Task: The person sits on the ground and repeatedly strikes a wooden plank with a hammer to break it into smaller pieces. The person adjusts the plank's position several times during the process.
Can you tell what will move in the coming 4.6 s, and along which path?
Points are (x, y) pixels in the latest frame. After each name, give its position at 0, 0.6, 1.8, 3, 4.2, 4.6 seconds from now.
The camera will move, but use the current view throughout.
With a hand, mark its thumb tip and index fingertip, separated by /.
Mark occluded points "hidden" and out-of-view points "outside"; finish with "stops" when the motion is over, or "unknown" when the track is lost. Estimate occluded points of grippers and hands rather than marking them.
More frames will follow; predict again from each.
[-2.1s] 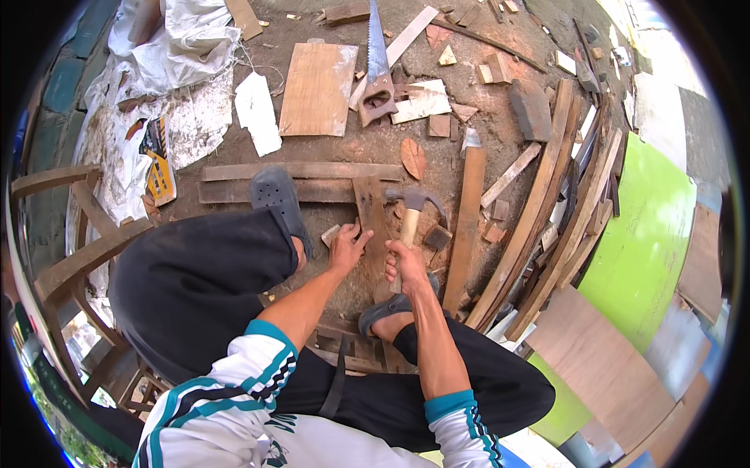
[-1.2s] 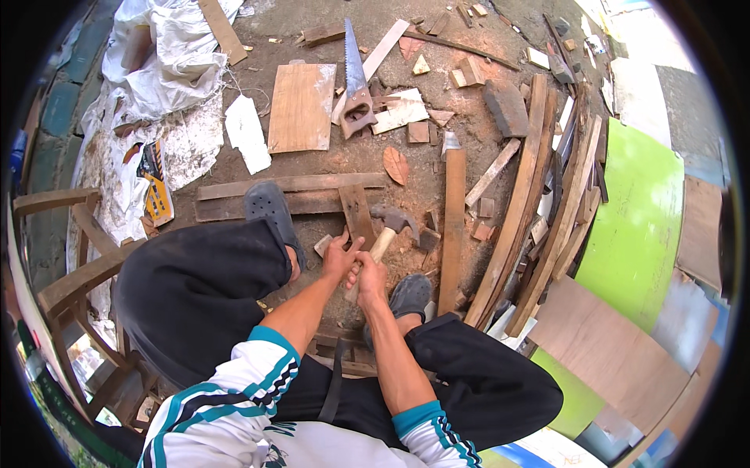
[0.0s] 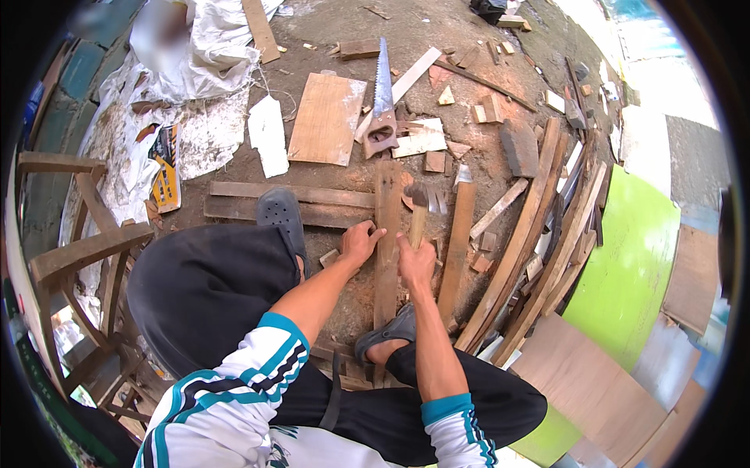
claw hammer with wooden handle: (417, 222) (430, 205) (412, 213) (406, 287) (404, 300) (470, 291)
long weathered wooden plank: (386, 260) (383, 258) (391, 260) (381, 252) (372, 263) (388, 282)
left hand: (385, 231)/(372, 235) (375, 246)/(370, 235) (374, 260)/(377, 235) (388, 235)/(362, 230) (381, 244)/(343, 235) (398, 262)/(366, 241)
right hand: (402, 234)/(405, 249) (401, 209)/(401, 224) (405, 214)/(405, 222) (386, 298)/(384, 305) (389, 314)/(398, 316) (452, 314)/(456, 315)

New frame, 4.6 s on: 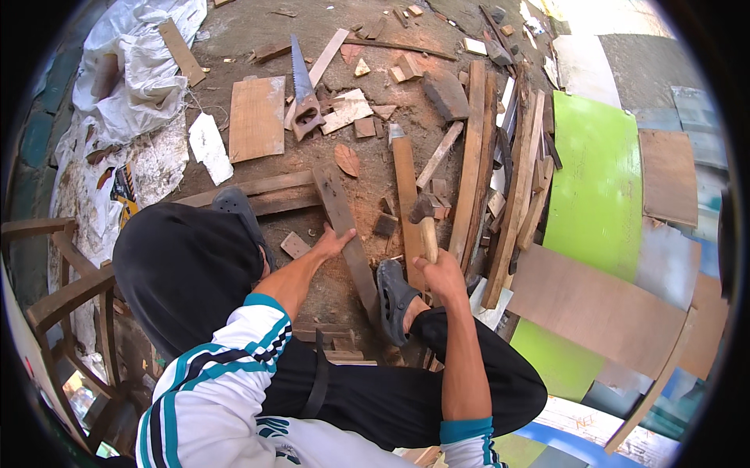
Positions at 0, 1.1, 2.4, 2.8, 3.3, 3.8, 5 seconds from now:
claw hammer with wooden handle: (429, 234) (403, 272) (355, 207) (356, 190) (395, 210) (366, 223) (377, 233)
small dark wooden block: (386, 226) (390, 224) (331, 206) (338, 206) (336, 209) (302, 225) (315, 260)
left hand: (358, 230)/(326, 221) (382, 232)/(376, 217) (332, 202)/(326, 201) (338, 202)/(331, 204) (332, 207)/(330, 208) (286, 214)/(298, 227) (298, 235)/(300, 244)
right hand: (417, 260)/(423, 262) (391, 284)/(400, 291) (358, 184)/(363, 192) (347, 145)/(351, 160) (395, 167)/(397, 180) (383, 216)/(377, 219) (362, 239)/(366, 248)

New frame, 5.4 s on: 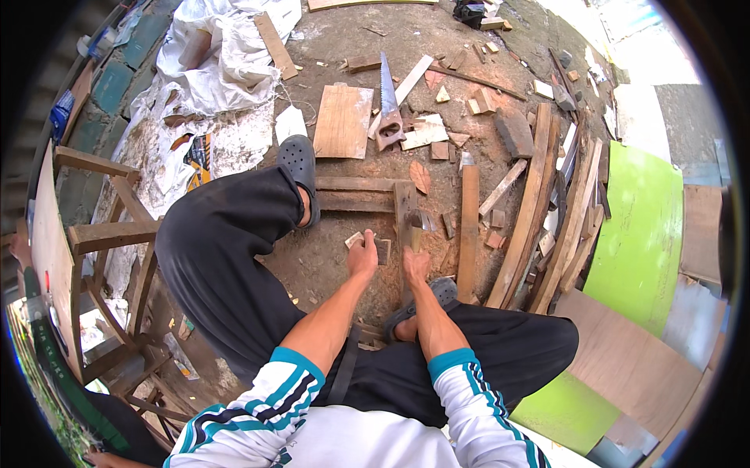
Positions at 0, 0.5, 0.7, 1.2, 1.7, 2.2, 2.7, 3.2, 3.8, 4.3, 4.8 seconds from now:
claw hammer with wooden handle: (416, 238) (425, 232) (428, 236) (423, 231) (420, 229) (420, 238) (431, 258) (433, 256) (452, 240) (418, 210) (409, 207)
small dark wooden block: (382, 252) (380, 254) (383, 254) (383, 257) (378, 258) (384, 250) (397, 216) (405, 215) (406, 218) (402, 219) (398, 219)
left hand: (370, 230)/(369, 246) (367, 232)/(367, 249) (371, 231)/(372, 250) (368, 232)/(370, 250) (363, 235)/(363, 253) (376, 229)/(370, 242) (397, 218)/(392, 211) stops
right hand: (410, 246)/(414, 253) (413, 237)/(415, 245) (415, 236)/(417, 242) (414, 240)/(415, 248) (409, 240)/(412, 248) (412, 252)/(415, 262) (423, 272)/(424, 271) (442, 252)/(442, 250) (476, 220)/(468, 228) (432, 169)/(427, 193) (414, 150)/(413, 179)

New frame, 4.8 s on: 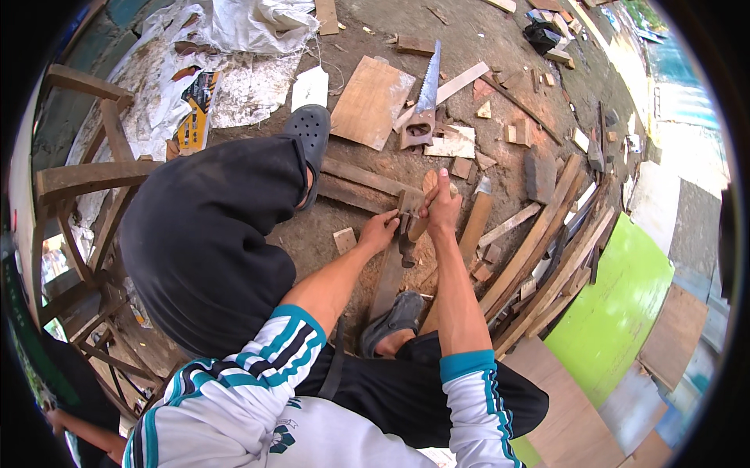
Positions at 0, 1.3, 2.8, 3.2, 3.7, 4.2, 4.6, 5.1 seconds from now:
claw hammer with wooden handle: (418, 228) (422, 244) (448, 367) (462, 363) (471, 353) (473, 352) (465, 356) (451, 350)
small dark wooden block: (397, 225) (398, 228) (433, 245) stops
left hand: (399, 221)/(396, 212) (396, 211)/(394, 219) (384, 232)/(384, 245) (399, 268)/(397, 264) (407, 264)/(408, 258) (432, 278)/(430, 276) (448, 283)/(458, 266) (431, 251)/(435, 249)
right hand: (446, 170)/(433, 199) (436, 232)/(427, 246) (486, 376)/(462, 389) (496, 364)/(475, 373) (486, 364)/(467, 375) (488, 362)/(468, 372) (489, 359)/(466, 369) (484, 345)/(459, 353)

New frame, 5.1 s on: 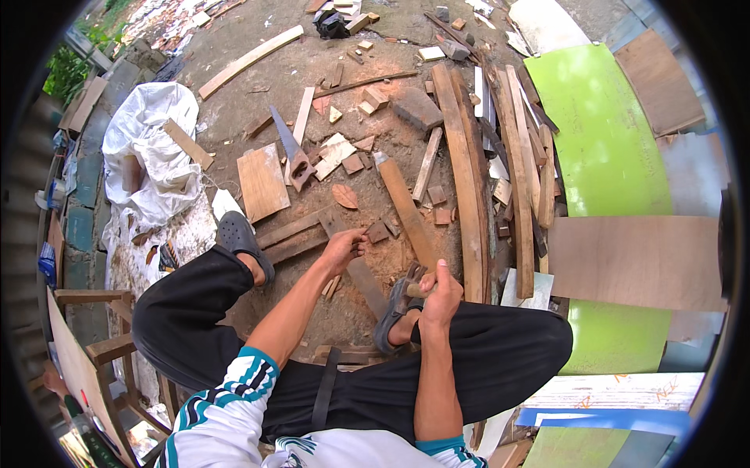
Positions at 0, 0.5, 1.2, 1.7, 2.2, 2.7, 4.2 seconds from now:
long weathered wooden plank: (360, 276) (360, 276) (362, 276) (358, 286) (354, 288) (310, 258) (205, 265)
left hand: (361, 236)/(368, 232) (366, 178)/(362, 176) (351, 291)/(367, 274) (358, 283)/(363, 273) (354, 281)/(358, 277) (276, 234)/(293, 220) (152, 269)/(159, 232)
right hand: (444, 261)/(427, 286) (446, 260)/(429, 285) (446, 274)/(431, 299) (441, 273)/(427, 298) (449, 275)/(436, 299) (443, 266)/(426, 294) (300, 288)/(324, 249)

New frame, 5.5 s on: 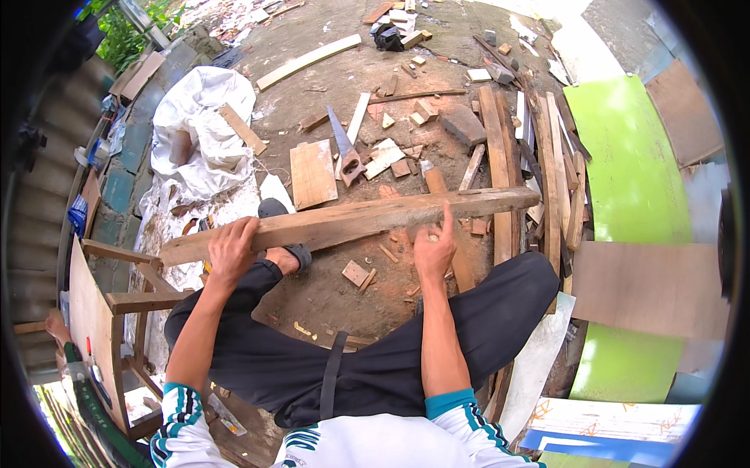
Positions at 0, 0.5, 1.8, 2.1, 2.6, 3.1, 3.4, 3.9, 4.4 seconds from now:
claw hammer with wooden handle: hidden hidden (430, 303) (425, 307) (420, 302) (406, 298) (420, 280) (419, 303) (411, 289)
long weathered wooden plank: (357, 220) (374, 244) (393, 248) (391, 247) (384, 241) (345, 203) (328, 227) (349, 234) (350, 226)
left hand: (251, 242)/(255, 223) (334, 288)/(315, 266) (346, 269)/(338, 288) (353, 288)/(336, 278) (352, 281)/(336, 259) (313, 225)/(312, 200) (261, 238)/(270, 214) (280, 239)/(290, 225) (325, 232)/(316, 224)
right hand: (424, 226)/(445, 204) (433, 237)/(438, 235) (414, 293)/(415, 297) (411, 299)/(413, 301) (407, 296)/(407, 298) (403, 285)/(404, 285) (408, 281)/(408, 284) (411, 303)/(410, 306) (407, 306)/(415, 306)

